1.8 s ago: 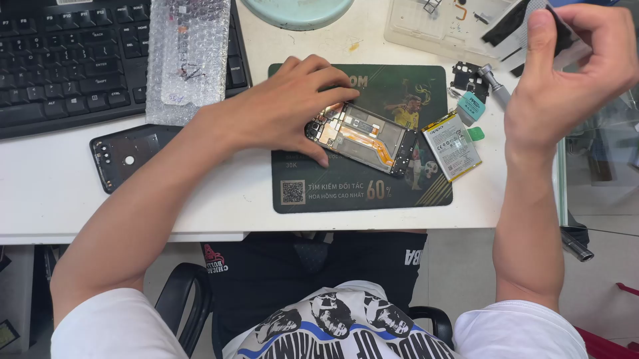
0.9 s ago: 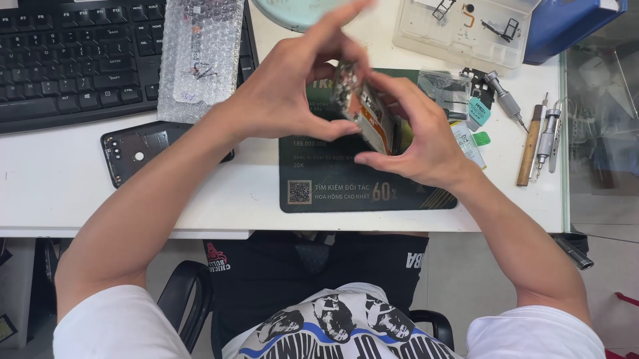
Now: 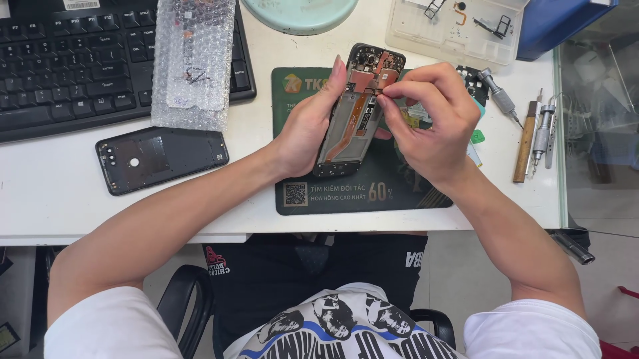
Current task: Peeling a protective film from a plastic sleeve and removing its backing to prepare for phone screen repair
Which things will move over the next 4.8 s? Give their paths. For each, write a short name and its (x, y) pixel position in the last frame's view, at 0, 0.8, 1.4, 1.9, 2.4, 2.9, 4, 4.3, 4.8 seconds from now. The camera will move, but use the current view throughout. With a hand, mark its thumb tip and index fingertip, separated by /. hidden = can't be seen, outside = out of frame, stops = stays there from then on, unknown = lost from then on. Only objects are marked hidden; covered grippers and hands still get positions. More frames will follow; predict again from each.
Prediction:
opened smartphone: (357, 112) (359, 116) (358, 117) (358, 116) (356, 115) (352, 115) (351, 104) (359, 99) (384, 128)
left hand: (341, 65)/(391, 82) (344, 70)/(392, 87) (341, 72)/(392, 90) (343, 71)/(392, 88) (336, 67)/(386, 81) (335, 64)/(387, 98) (337, 61)/(356, 30) (365, 83)/(347, 29) (360, 154)/(391, 90)
right hand: (384, 89)/(389, 91) (382, 94)/(389, 100) (381, 94)/(388, 100) (382, 94)/(390, 102) (374, 98)/(387, 90) (378, 97)/(379, 101) (369, 120)/(383, 71) (352, 153)/(365, 70) (395, 122)/(367, 83)

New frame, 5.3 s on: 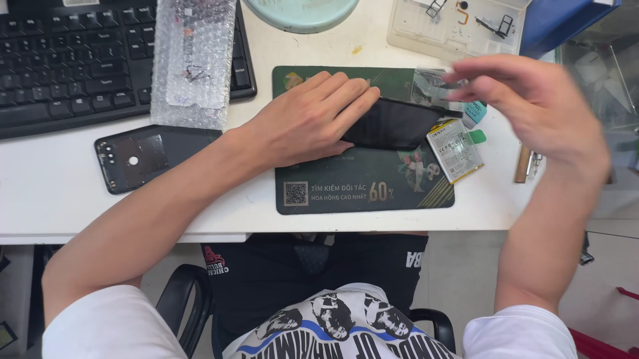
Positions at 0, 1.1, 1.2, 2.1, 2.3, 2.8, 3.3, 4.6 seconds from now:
opened smartphone: (384, 122) (377, 126) (379, 126) (373, 135) (374, 134) (374, 135) (367, 134) (368, 134)
clear plastic film sleeve: (437, 90) (437, 90) (437, 90) (437, 92) (441, 90) (432, 78) (438, 83) (377, 119)
phone battery with yellow edges: (454, 150) (491, 125) (489, 72) (430, 10) stops
left hand: (350, 140)/(372, 91) (342, 152)/(364, 92) (344, 153)/(363, 92) (339, 161)/(356, 106) (338, 161)/(359, 102) (339, 162)/(354, 104) (348, 162)/(350, 106) (373, 89)/(366, 92)
right hand: (476, 82)/(457, 69) (484, 160)/(524, 75) (481, 103)/(521, 35) (435, 121)/(435, 115) (448, 103)/(451, 108) (436, 114)/(425, 95) (452, 72)/(448, 75) (379, 91)/(381, 96)

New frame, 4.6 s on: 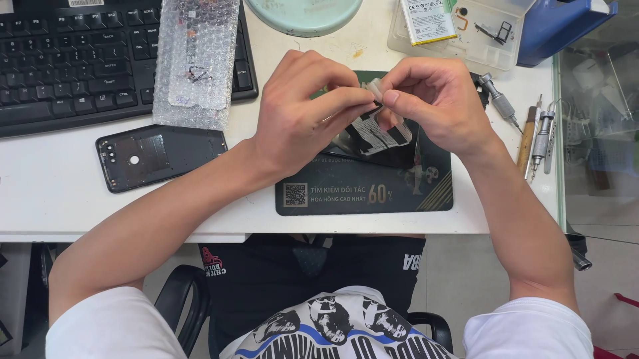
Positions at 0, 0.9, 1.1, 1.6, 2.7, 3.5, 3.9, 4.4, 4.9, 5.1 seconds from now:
clear plastic film sleeve: (379, 122) (396, 131) (395, 135) (390, 137) (397, 129) (395, 117) (386, 129) (395, 154) (401, 181) (402, 181)
black adhesive strip: (376, 104) (381, 132) (377, 132) hidden hidden (374, 106) (374, 103) (380, 145) (382, 162) (385, 157)
left hand: (375, 93)/(369, 96) (374, 124)/(362, 128) (379, 134)/(367, 133) (376, 146)/(371, 143) (386, 155)/(371, 161) (396, 115)/(360, 104) (381, 102)/(371, 118) (387, 125)/(387, 141) (386, 141)/(383, 161) (384, 139)/(376, 159)
right hand: (381, 95)/(382, 100) (386, 96)/(389, 111) (388, 100)/(389, 116) (376, 116)/(378, 121) (384, 109)/(393, 115) (395, 87)/(408, 90) (386, 100)/(389, 77) (395, 127)/(400, 128) (409, 146)/(409, 149) (410, 144)/(410, 147)

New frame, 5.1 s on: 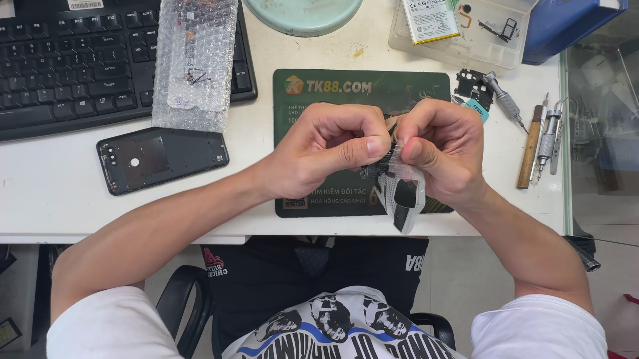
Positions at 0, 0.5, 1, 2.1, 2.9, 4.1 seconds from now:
clear plastic film sleeve: (399, 184) (398, 136) (399, 150) (448, 164) (429, 125) (387, 115)
black adhesive strip: (382, 160) (378, 112) (382, 124) (314, 62) (301, 112) hidden
black adhesive strip: hidden hidden hidden (423, 171) (407, 130) (360, 114)
left hand: (380, 143)/(373, 162) (380, 120)/(369, 127) (386, 138)/(356, 145) (303, 54)/(292, 89) (320, 58)/(296, 76) (370, 91)/(368, 98)
right hand: (408, 147)/(408, 149) (383, 129)/(398, 144) (383, 144)/(402, 155) (481, 159)/(482, 177) (426, 118)/(464, 131) (395, 102)/(393, 121)

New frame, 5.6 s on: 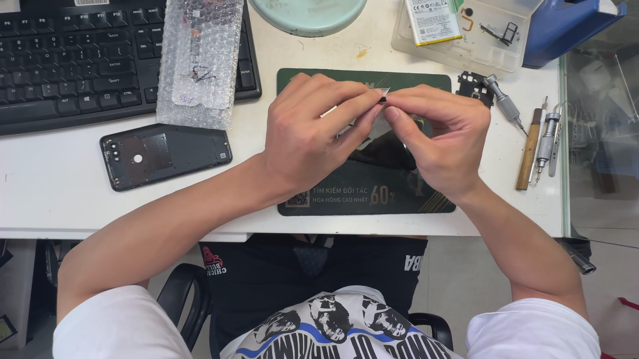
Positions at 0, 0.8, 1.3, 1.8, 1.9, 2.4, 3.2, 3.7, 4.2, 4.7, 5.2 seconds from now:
clear plastic film sleeve: (379, 115) (376, 116) (377, 118) (371, 124) (370, 124) (369, 124) (375, 125) (373, 124) (368, 133) (366, 142) (369, 122)
black adhesive strip: (382, 101) (381, 104) (381, 103) (381, 103) (380, 102) (376, 104) stops
left hand: (381, 101)/(377, 96) (373, 99)/(376, 97) (360, 99)/(368, 107) (373, 107)/(377, 93) (376, 108)/(377, 91) (370, 106)/(375, 109) (361, 101)/(362, 103) (386, 105)/(365, 104) (374, 97)/(370, 112) (379, 106)/(369, 119) (366, 90)/(358, 109)
right hand: (387, 106)/(383, 103) (382, 108)/(379, 108) (381, 112)/(377, 118) (389, 109)/(383, 112) (392, 109)/(387, 109) (386, 112)/(381, 113) (392, 104)/(387, 107) (394, 101)/(392, 107) (392, 111)/(385, 112) (381, 115)/(380, 125) (392, 114)/(394, 121)

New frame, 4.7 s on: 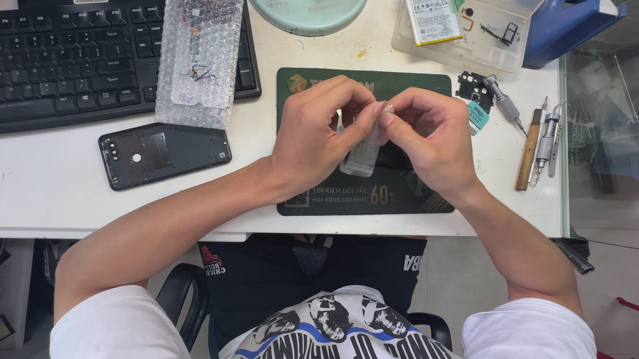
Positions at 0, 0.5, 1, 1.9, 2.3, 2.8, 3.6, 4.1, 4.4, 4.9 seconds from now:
clear plastic film sleeve: (365, 142) (368, 122) (371, 116) (354, 113) (354, 114) (427, 83) (439, 74) (435, 72) (436, 71) (416, 107)
black adhesive strip: hidden hidden hidden hidden (293, 115) (293, 115) (296, 113) (297, 112) (301, 105) hidden
black adhesive strip: (370, 102) (371, 103) (361, 89) (342, 66) (340, 62) hidden hidden hidden hidden hidden
left hand: (379, 105)/(368, 118) (366, 89)/(357, 108) (373, 102)/(364, 113) (328, 33)/(328, 55) (323, 24)/(320, 49) outside/(259, 11) (324, 118)/(311, 125) (292, 124)/(296, 121) (303, 99)/(290, 103) (295, 43)/(291, 42)
right hand: (381, 114)/(380, 124) (392, 113)/(393, 121) (387, 117)/(377, 125) (385, 118)/(387, 126) (390, 122)/(386, 131) (473, 108)/(477, 116) (481, 79)/(481, 89) (472, 79)/(474, 90) (472, 78)/(473, 88) (456, 101)/(458, 112)

